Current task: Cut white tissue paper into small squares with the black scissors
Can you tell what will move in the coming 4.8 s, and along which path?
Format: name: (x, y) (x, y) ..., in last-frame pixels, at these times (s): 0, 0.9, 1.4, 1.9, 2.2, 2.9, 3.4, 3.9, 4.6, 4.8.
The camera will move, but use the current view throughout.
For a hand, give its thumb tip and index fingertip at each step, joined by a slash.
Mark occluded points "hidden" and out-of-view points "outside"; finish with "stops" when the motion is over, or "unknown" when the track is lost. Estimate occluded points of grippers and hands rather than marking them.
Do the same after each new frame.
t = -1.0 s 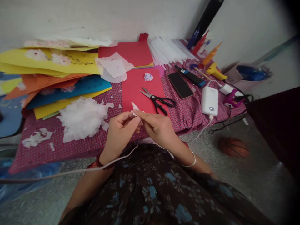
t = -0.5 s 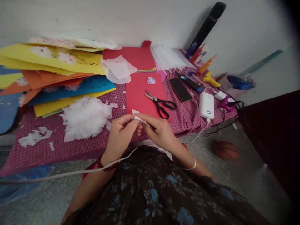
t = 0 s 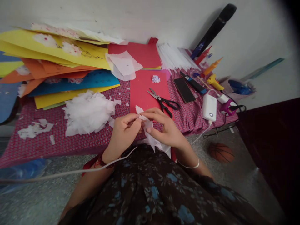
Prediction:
white tissue sheet with a small hole: (146, 124) (151, 113) (149, 110) (156, 103) (158, 107) (151, 103) (152, 102) (146, 102) (152, 109) (143, 111)
left hand: (140, 120)/(145, 124) (134, 124)/(133, 124) (149, 128)/(166, 115) (154, 108)/(153, 115) (151, 103)/(148, 107) (146, 108)/(144, 111) (140, 96)/(132, 106) (114, 108)/(116, 98) (145, 117)/(146, 136) (138, 114)/(140, 134)
right hand: (145, 128)/(138, 117) (162, 103)/(162, 109) (159, 104)/(159, 110) (165, 105)/(159, 90) (156, 107)/(153, 104) (158, 102)/(158, 101) (155, 101)/(156, 102) (164, 95)/(162, 95) (166, 106)/(168, 108) (164, 107)/(165, 106)

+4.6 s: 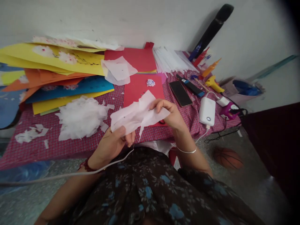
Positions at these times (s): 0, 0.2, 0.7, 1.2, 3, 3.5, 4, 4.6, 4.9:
white tissue sheet with a small hole: (137, 115) (129, 117) (125, 119) (119, 121) (136, 126) (124, 113) (123, 119) (122, 125) (126, 129)
wrinkled white tissue sheet: hidden hidden hidden hidden hidden (142, 115) (142, 112) (147, 122) (145, 125)
left hand: (125, 125)/(128, 143) (116, 122)/(121, 142) (116, 120)/(120, 142) (110, 121)/(111, 145) unknown
right hand: (153, 112)/(157, 113) (154, 112)/(155, 110) (143, 118)/(135, 120) (140, 127)/(127, 120) (141, 121)/(146, 120) (151, 103)/(155, 111) (152, 101)/(156, 108) (161, 123)/(156, 126) (156, 128)/(149, 129)

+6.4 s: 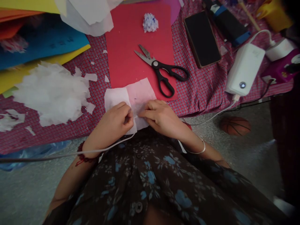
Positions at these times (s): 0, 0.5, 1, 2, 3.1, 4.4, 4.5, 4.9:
white tissue sheet with a small hole: (118, 102) (117, 102) (116, 108) (119, 103) (133, 121) (126, 125) (126, 124) (116, 128)
wrinkled white tissue sheet: (141, 97) (140, 96) (142, 104) (147, 106) (153, 115) (155, 104) (151, 102) (145, 111)
left hand: (129, 117)/(130, 119) (137, 126)/(132, 117) (128, 127)/(125, 132) (130, 131)/(150, 124) (135, 129)/(143, 138) (107, 127)/(104, 106) (125, 140)/(138, 133) (118, 130)/(121, 139)
right hand: (144, 115)/(139, 118) (143, 115)/(138, 115) (141, 140)/(145, 136) (144, 127)/(150, 132) (162, 123)/(165, 133) (147, 120)/(149, 123) (142, 121)/(147, 124) (140, 117)/(147, 117)

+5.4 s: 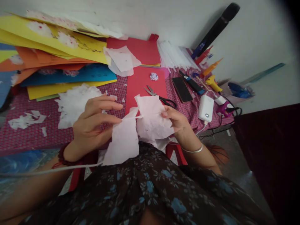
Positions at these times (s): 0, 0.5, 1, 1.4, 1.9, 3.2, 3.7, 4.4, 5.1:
white tissue sheet with a small hole: (123, 141) (96, 124) (116, 62) (119, 53) (114, 39) outside (137, 81) (64, 83) (127, 113)
wrinkled white tissue sheet: (153, 119) (157, 117) (164, 122) (159, 124) (161, 107) (128, 63) (130, 63) (133, 64) (133, 64)
left hand: (122, 125)/(124, 123) (107, 106)/(99, 102) (117, 41)/(118, 41) (124, 38)/(124, 38) (116, 15)/(116, 16) (11, 62)/(6, 64) (142, 77)/(135, 77) (34, 72)/(37, 68) (125, 95)/(129, 90)
right hand: (159, 117)/(157, 115) (167, 111)/(164, 109) (173, 117)/(170, 119) (169, 118)/(163, 121) (167, 99)/(163, 103) (138, 55)/(140, 56) (154, 93)/(141, 78) (87, 68)/(85, 65) (145, 117)/(147, 109)

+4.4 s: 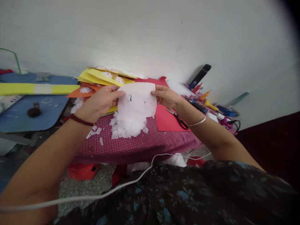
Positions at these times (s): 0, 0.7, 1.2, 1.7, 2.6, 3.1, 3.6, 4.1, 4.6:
white tissue sheet with a small hole: (136, 102) (164, 124) (176, 126) (172, 126) (170, 129) (172, 130) (173, 124) (171, 124) (171, 128)
left hand: (128, 96)/(126, 94) (161, 112)/(163, 108) (176, 121)/(173, 117) (168, 140)/(172, 131) (167, 140)/(170, 136) (171, 140)/(175, 138) (168, 126)/(169, 126) (163, 129)/(162, 118) (162, 132)/(161, 124)
right hand: (150, 94)/(149, 92) (180, 126)/(177, 121) (189, 133)/(181, 129) (190, 130)/(180, 129) (190, 136)/(184, 127) (187, 140)/(182, 128) (182, 131)/(180, 118) (180, 126)/(178, 117) (180, 130)/(178, 121)

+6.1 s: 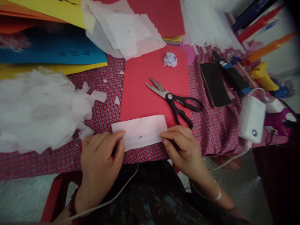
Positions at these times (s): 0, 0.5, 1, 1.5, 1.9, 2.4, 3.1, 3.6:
white tissue sheet with a small hole: (140, 132) (141, 132) (140, 133) (140, 132) (140, 131) (148, 131) (146, 133) (105, 27)
left hand: (120, 139)/(126, 135) (119, 139)/(126, 138) (114, 143)/(124, 145) (141, 161)/(144, 151) (147, 156)/(144, 144) (138, 128)/(142, 126) (143, 127)/(144, 129) (115, 29)/(113, 22)
right hand: (165, 139)/(160, 138) (164, 138)/(160, 138) (165, 138)/(159, 138) (165, 138)/(159, 139) (165, 139)/(158, 138) (163, 138)/(156, 138) (181, 139)/(174, 135) (181, 113)/(180, 98)

